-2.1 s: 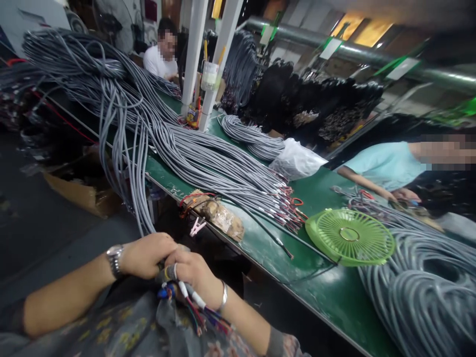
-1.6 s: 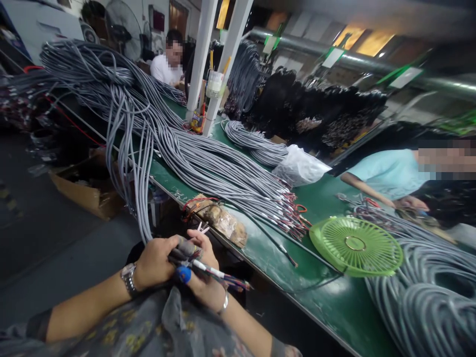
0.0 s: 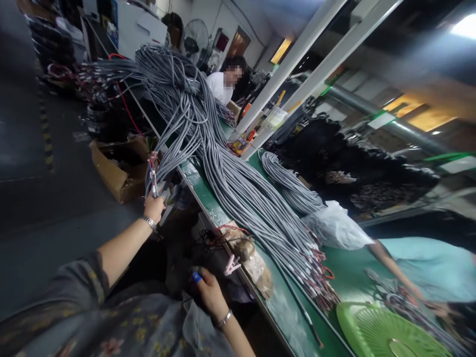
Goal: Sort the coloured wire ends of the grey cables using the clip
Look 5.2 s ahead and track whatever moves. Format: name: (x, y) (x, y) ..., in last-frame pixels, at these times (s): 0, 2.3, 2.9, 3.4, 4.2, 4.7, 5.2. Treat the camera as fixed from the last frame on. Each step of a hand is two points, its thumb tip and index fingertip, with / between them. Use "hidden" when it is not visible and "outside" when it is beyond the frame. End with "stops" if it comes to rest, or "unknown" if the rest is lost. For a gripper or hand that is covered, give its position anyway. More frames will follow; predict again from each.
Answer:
bunch of grey cables with coloured wire ends: (155, 186) (123, 221) (132, 217) (90, 214) (191, 239) (192, 240) (194, 248)
single grey cable with coloured wire ends: hidden (160, 182) (180, 209) (166, 259) (203, 278) (198, 271) (201, 274)
left hand: (165, 195)/(163, 186) (134, 227)/(133, 226) (145, 219)/(141, 219) (110, 214)/(115, 212) (202, 265)/(205, 266) (207, 275)/(205, 269) (208, 282)/(202, 281)
right hand: (192, 272)/(188, 280) (150, 189)/(150, 185) (172, 221)/(173, 222) (186, 278)/(183, 274) (218, 293)/(203, 282) (201, 287)/(188, 286) (206, 285)/(195, 285)

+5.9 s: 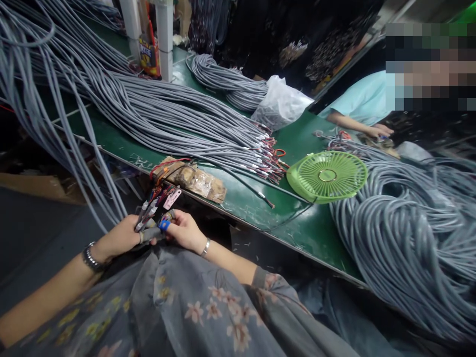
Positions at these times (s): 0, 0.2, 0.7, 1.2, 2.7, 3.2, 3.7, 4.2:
bunch of grey cables with coloured wire ends: (135, 218) (133, 217) (133, 219) (132, 216) (131, 212) (135, 224) (122, 215) (129, 217)
left hand: (161, 237)/(155, 242) (159, 231)/(153, 240) (162, 234)/(155, 241) (162, 231)/(151, 238) (161, 228)/(153, 234) (159, 245)/(144, 253) (156, 222)/(152, 230) (161, 225)/(153, 237)
right hand: (152, 224)/(164, 223) (155, 223)/(163, 223) (158, 221)/(167, 224) (163, 214)/(165, 222) (153, 228)/(164, 228) (150, 241)/(163, 241) (151, 236)/(162, 237) (157, 221)/(161, 218)

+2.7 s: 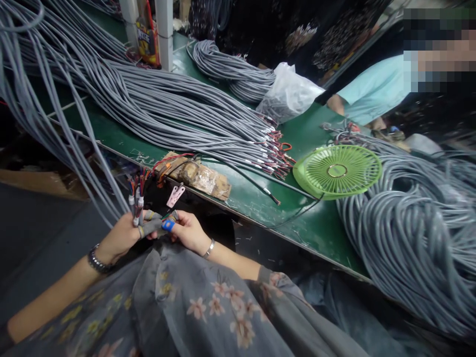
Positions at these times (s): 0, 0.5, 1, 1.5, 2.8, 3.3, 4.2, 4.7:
bunch of grey cables with coloured wire ends: (133, 210) (137, 222) (124, 213) (131, 215) (124, 212) (128, 217) (132, 218) (133, 218)
left hand: (164, 226)/(156, 233) (162, 243)/(148, 252) (159, 220)/(155, 229) (164, 223)/(157, 235) (159, 222)/(153, 234) (160, 223)/(154, 235) (164, 226)/(157, 239) (162, 229)/(154, 241)
right hand: (157, 226)/(167, 226) (154, 240)/(166, 239) (154, 235)/(165, 235) (160, 220)/(164, 216) (160, 217)/(164, 214) (165, 214)/(166, 218) (160, 221)/(171, 221) (160, 221)/(166, 216)

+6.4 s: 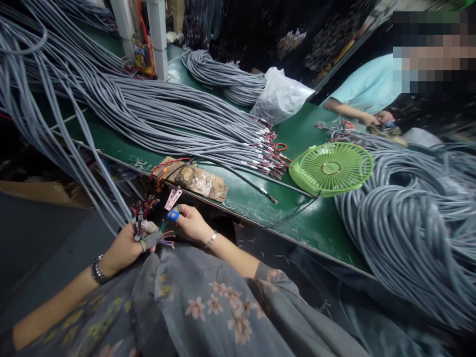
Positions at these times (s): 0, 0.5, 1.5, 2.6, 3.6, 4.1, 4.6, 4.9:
bunch of grey cables with coloured wire ends: (135, 225) (133, 221) (138, 205) (139, 208) (133, 208) (136, 211) (123, 216) (129, 210)
single grey cable with coloured wire ends: (161, 234) (159, 230) (165, 220) (166, 219) (164, 216) (166, 218) (158, 219) (163, 214)
left hand: (164, 235)/(152, 250) (162, 230)/(151, 246) (169, 222)/(159, 230) (170, 217)/(161, 233) (164, 216)/(160, 230) (167, 219)/(161, 233) (158, 220)/(155, 233) (164, 214)/(160, 226)
right hand: (161, 216)/(173, 220) (164, 216)/(172, 219) (177, 185)/(165, 196) (175, 186)/(167, 197) (178, 189)/(175, 202) (178, 182)/(169, 193) (176, 185)/(168, 196) (180, 184)/(165, 197)

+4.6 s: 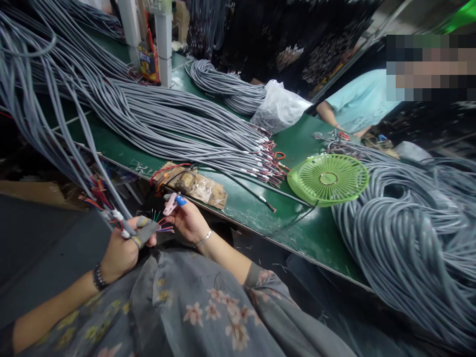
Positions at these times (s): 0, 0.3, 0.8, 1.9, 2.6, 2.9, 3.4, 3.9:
bunch of grey cables with coloured wire ends: (121, 220) (128, 214) (129, 220) (117, 223) (128, 219) (130, 220) (131, 217) (129, 221)

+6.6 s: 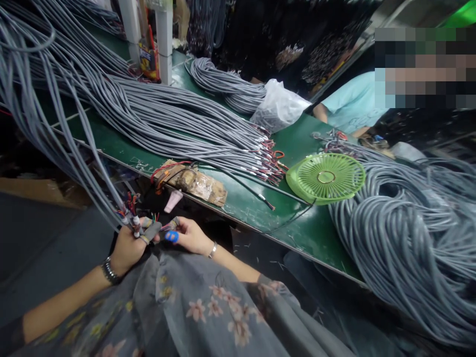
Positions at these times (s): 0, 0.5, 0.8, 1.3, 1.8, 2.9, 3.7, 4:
bunch of grey cables with coloured wire ends: (131, 222) (129, 223) (123, 224) (133, 227) (133, 222) (126, 222) (118, 220) (122, 214)
right hand: (164, 238)/(168, 231) (153, 227)/(165, 229) (162, 224)/(164, 226) (151, 225)/(161, 224) (152, 224)/(163, 224) (157, 223)/(162, 222) (162, 225)/(165, 226) (181, 191)/(170, 208)

